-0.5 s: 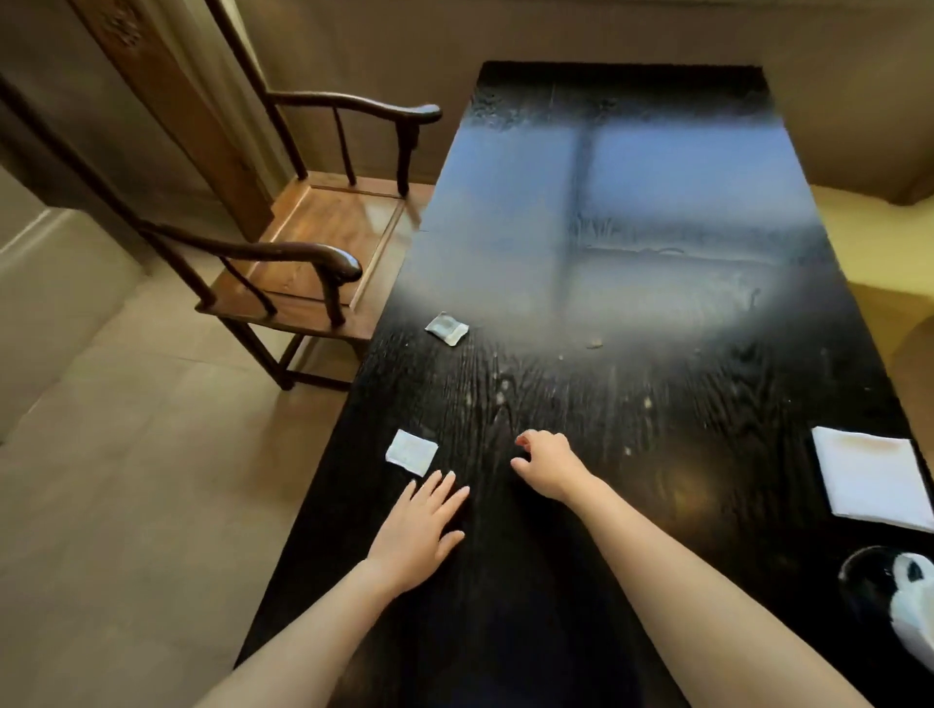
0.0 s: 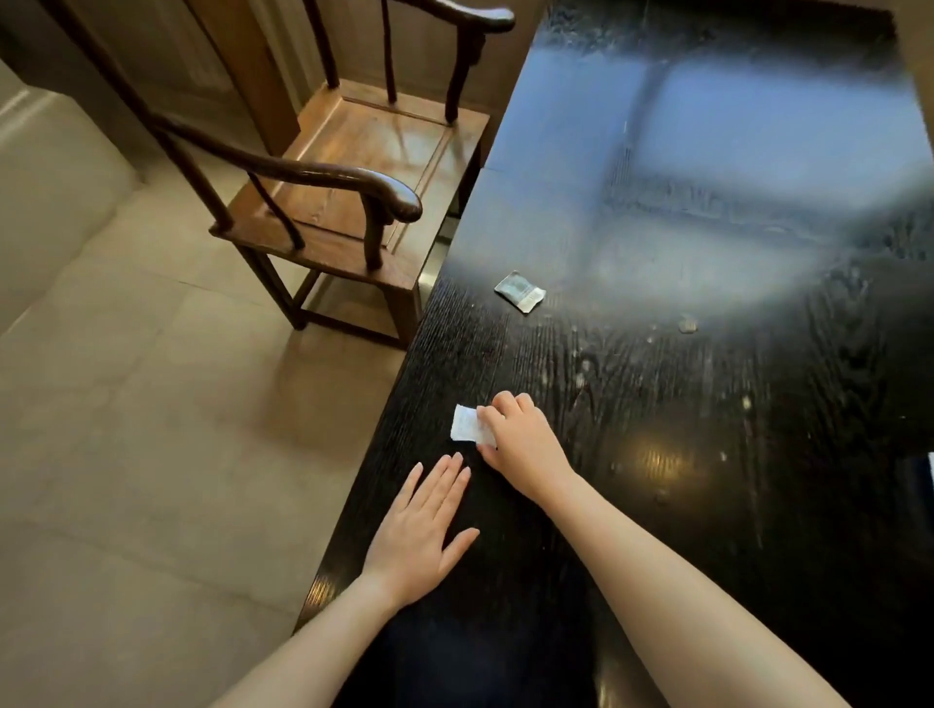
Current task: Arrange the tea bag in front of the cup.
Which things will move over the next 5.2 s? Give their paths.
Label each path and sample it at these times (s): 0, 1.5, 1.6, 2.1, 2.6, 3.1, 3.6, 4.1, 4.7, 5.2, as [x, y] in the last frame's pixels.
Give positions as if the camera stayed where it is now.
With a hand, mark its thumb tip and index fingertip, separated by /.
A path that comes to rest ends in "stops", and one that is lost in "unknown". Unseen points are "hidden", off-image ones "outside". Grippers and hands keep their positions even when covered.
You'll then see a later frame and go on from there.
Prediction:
pale green tea bag packet: [473, 425] [477, 451] [477, 449] [488, 447] [588, 481] [865, 588] outside outside outside outside
pale green tea bag packet: [520, 292] [516, 287] [515, 289] [505, 448] [589, 477] [843, 560] outside outside outside outside
left hand: [473, 527]/[460, 472] [455, 426]/[461, 402] [455, 424]/[461, 400] [469, 416]/[486, 404] [572, 451]/[587, 425] [834, 544]/[853, 545] outside outside outside outside
right hand: [480, 437]/[482, 405] [522, 295]/[542, 283] [524, 301]/[537, 288] [513, 448]/[505, 433] [606, 478]/[613, 490] [863, 577]/[857, 581] outside outside outside outside

